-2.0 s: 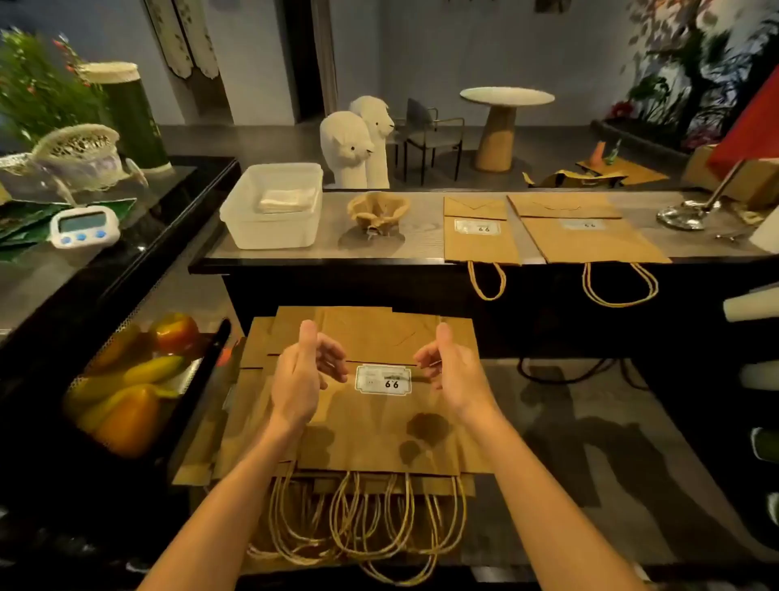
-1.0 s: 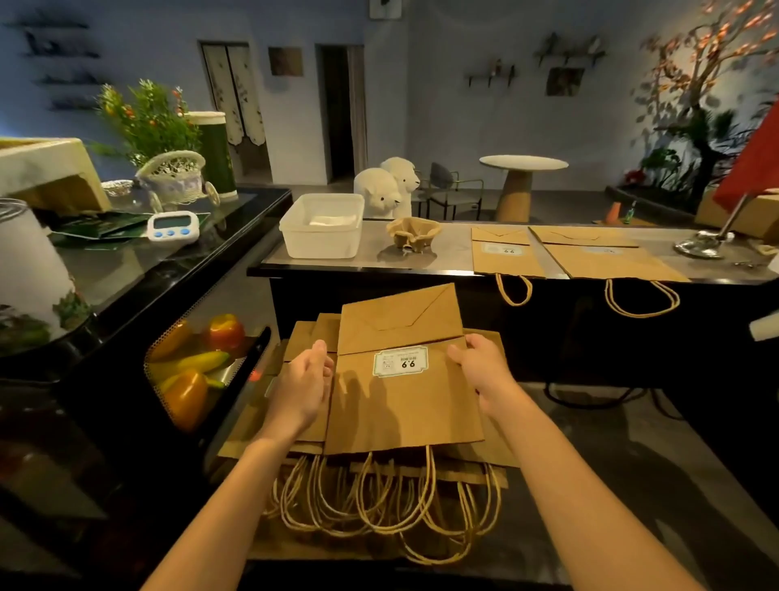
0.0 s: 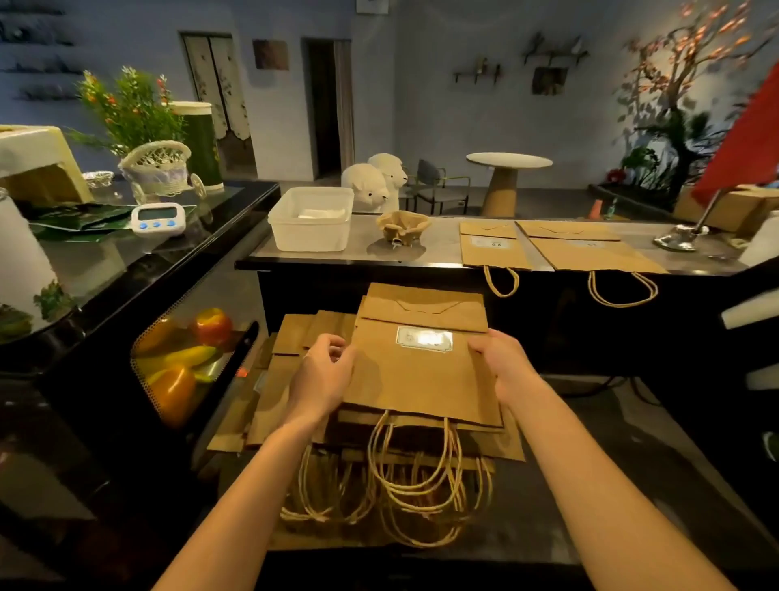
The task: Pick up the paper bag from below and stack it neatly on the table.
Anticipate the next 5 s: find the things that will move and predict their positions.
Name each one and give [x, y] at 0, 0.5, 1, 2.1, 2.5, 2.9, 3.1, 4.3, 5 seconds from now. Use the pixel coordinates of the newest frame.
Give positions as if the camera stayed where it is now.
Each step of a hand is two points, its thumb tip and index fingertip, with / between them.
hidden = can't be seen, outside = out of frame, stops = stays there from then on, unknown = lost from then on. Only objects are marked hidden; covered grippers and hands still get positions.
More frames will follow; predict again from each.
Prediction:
stack of wide brown paper bags: [424, 356] [437, 376] [373, 381] [417, 387] [414, 363] [357, 362] [351, 372] [403, 368] [439, 287]
left hand: [353, 342]/[343, 336] [381, 359]/[372, 344] [309, 366]/[300, 362] [370, 366]/[358, 347] [354, 356]/[348, 339] [299, 354]/[293, 340] [300, 376]/[293, 363] [352, 355]/[349, 356] [383, 274]/[376, 271]
right hand: [469, 338]/[463, 334] [480, 352]/[491, 337] [414, 360]/[417, 353] [454, 365]/[462, 365] [456, 338]/[458, 326] [399, 338]/[399, 335] [389, 352]/[396, 342] [442, 336]/[440, 328] [488, 268]/[486, 269]

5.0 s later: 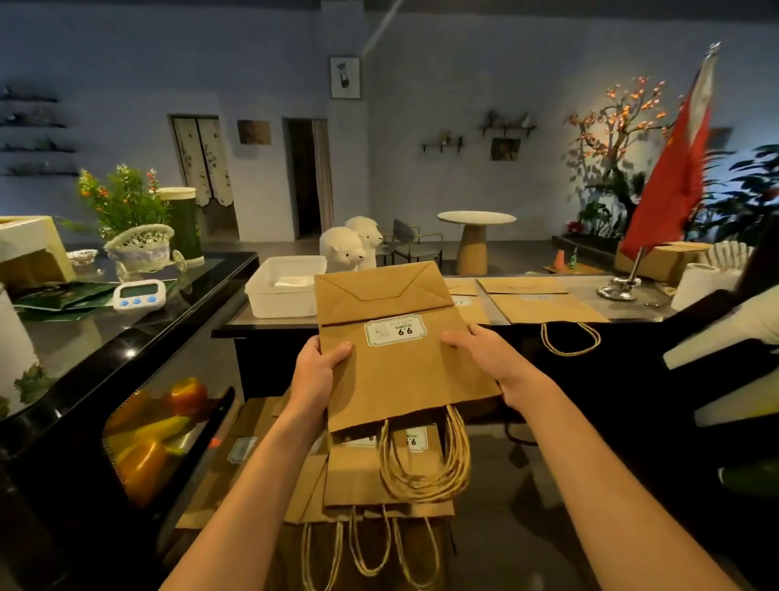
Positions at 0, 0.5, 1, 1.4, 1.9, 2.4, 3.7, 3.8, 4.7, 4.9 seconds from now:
stack of wide brown paper bags: [399, 346] [490, 296] [538, 265] [548, 281] [540, 291] stops
stack of narrow brown paper bags: [377, 475] [377, 475] [377, 475] [377, 475] [377, 475] [377, 475] [387, 438] [388, 441] [360, 442] [360, 443]
left hand: [348, 337]/[342, 334] [443, 294]/[447, 288] [499, 261]/[500, 257] [515, 276]/[509, 271] [516, 288]/[503, 278] [523, 273]/[519, 268] [374, 447]/[361, 415] [372, 444]/[357, 411] [290, 441]/[290, 426] [291, 450]/[288, 428]
right hand: [441, 327]/[441, 327] [538, 291]/[530, 288] [584, 270]/[571, 261] [589, 283]/[579, 281] [582, 289]/[578, 284] [558, 280]/[551, 282] [397, 426]/[423, 405] [396, 433]/[411, 407] [363, 433]/[373, 414] [362, 436]/[375, 414]

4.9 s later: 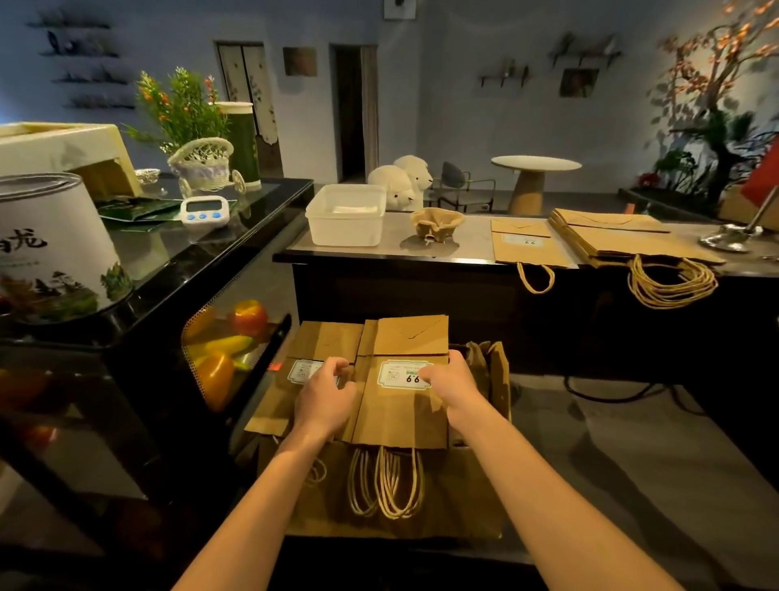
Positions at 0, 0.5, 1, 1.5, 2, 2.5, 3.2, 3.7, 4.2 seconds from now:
stack of narrow brown paper bags: [404, 383] [393, 355] [350, 382] [381, 346] [470, 282] [532, 213] [530, 223] [523, 235] [525, 235]
left hand: [350, 378]/[346, 357] [328, 386]/[288, 353] [317, 354]/[297, 349] [360, 337]/[337, 310] [454, 279]/[428, 245] [516, 221]/[495, 194] [529, 217]/[525, 211] [520, 241]/[511, 222] [514, 235]/[506, 224]
right hand: [422, 371]/[434, 352] [415, 362]/[421, 351] [363, 379]/[378, 362] [400, 327]/[403, 305] [499, 280]/[506, 259] [564, 204]/[564, 194] [557, 225]/[553, 231] [543, 233]/[550, 227] [517, 225]/[511, 217]

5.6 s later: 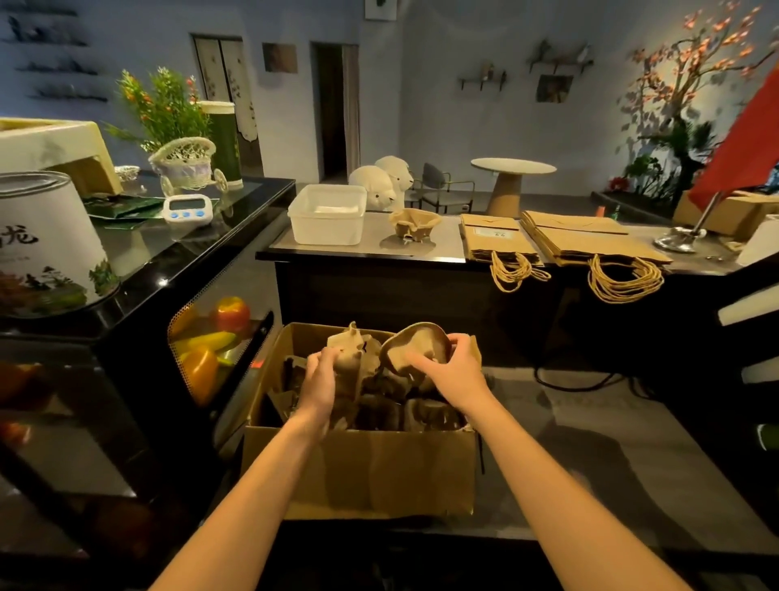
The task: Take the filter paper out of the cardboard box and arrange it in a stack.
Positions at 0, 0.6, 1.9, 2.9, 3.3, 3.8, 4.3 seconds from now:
stack of pulp cup holders: [344, 356] [355, 367] [368, 366] [389, 371] [387, 368] [368, 365] [368, 355]
brown pulp cup holder: [414, 349] [382, 353] hidden hidden hidden hidden hidden
brown pulp cup holder: hidden hidden [447, 360] [440, 343] [425, 335] [405, 342] hidden
left hand: [337, 340]/[344, 352] [342, 346]/[374, 353] [348, 347]/[383, 360] [393, 341]/[385, 347] [388, 340]/[379, 345] [375, 341]/[359, 341] [367, 343]/[356, 344]
right hand: [408, 352]/[442, 335] [384, 370]/[387, 362] [378, 390]/[374, 385] [425, 367]/[429, 358] [432, 360]/[434, 338] [405, 366]/[400, 351] [371, 384]/[360, 366]

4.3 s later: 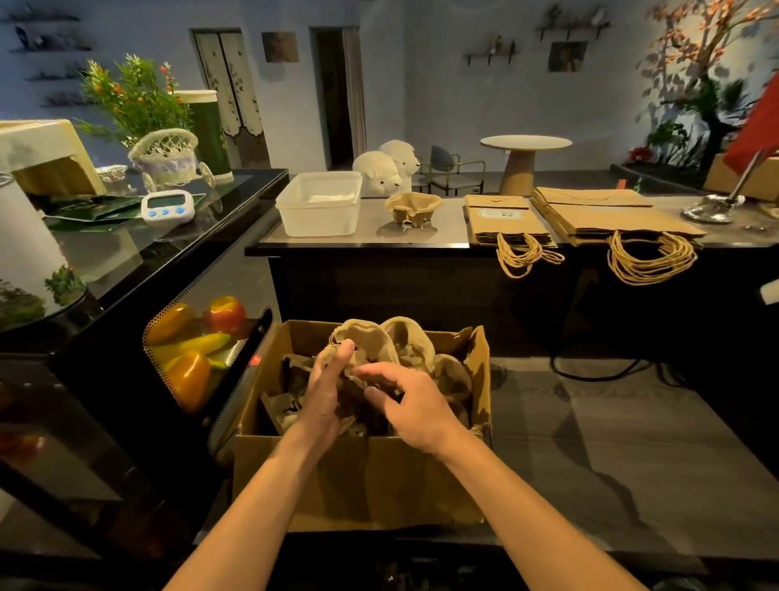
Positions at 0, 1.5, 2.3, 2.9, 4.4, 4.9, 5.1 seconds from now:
stack of pulp cup holders: [362, 355] [356, 352] [366, 376] [369, 371] [378, 361] [378, 379] [376, 375]
left hand: [359, 342]/[352, 341] [389, 367]/[352, 334] [373, 349]/[352, 350] [386, 357]/[361, 350] [392, 363]/[370, 343] [393, 370]/[368, 350] [392, 366]/[364, 349]
right hand: [365, 386]/[353, 367] [398, 361]/[397, 389] [414, 373]/[419, 359] [381, 381]/[369, 387] [408, 351]/[409, 366] [409, 418]/[420, 400] [428, 377]/[427, 373]

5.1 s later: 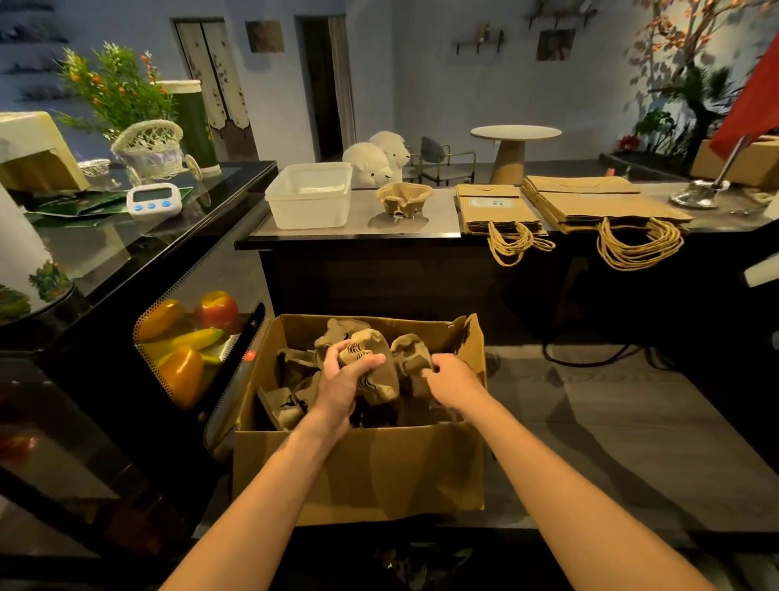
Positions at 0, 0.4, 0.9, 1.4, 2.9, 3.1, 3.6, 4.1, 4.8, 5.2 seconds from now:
stack of pulp cup holders: [370, 366] [371, 349] [351, 366] [341, 358] [347, 357] [336, 362] [295, 353] [294, 369] [302, 348] [286, 363]
brown pulp cup holder: hidden hidden [410, 366] [405, 344] hidden hidden hidden hidden hidden hidden
brown pulp cup holder: hidden hidden hidden hidden [402, 353] [384, 334] hidden hidden hidden hidden
brown pulp cup holder: hidden hidden hidden hidden hidden hidden [346, 336] [341, 343] [333, 348] hidden
left hand: [386, 356]/[357, 340] [370, 338]/[357, 339] [361, 351]/[336, 341] [359, 343]/[325, 335] [366, 349]/[331, 336] [355, 347]/[321, 338] [310, 348]/[282, 335] [299, 347]/[268, 345] [314, 333]/[286, 331] [300, 348]/[261, 337]
right hand: [422, 366]/[421, 363] [378, 378]/[375, 356] [398, 404]/[411, 402] [432, 339]/[424, 343] [393, 362]/[401, 363] [388, 339]/[388, 340] [310, 351]/[304, 356] [358, 344]/[376, 325] [322, 329]/[304, 330] [327, 380]/[341, 381]

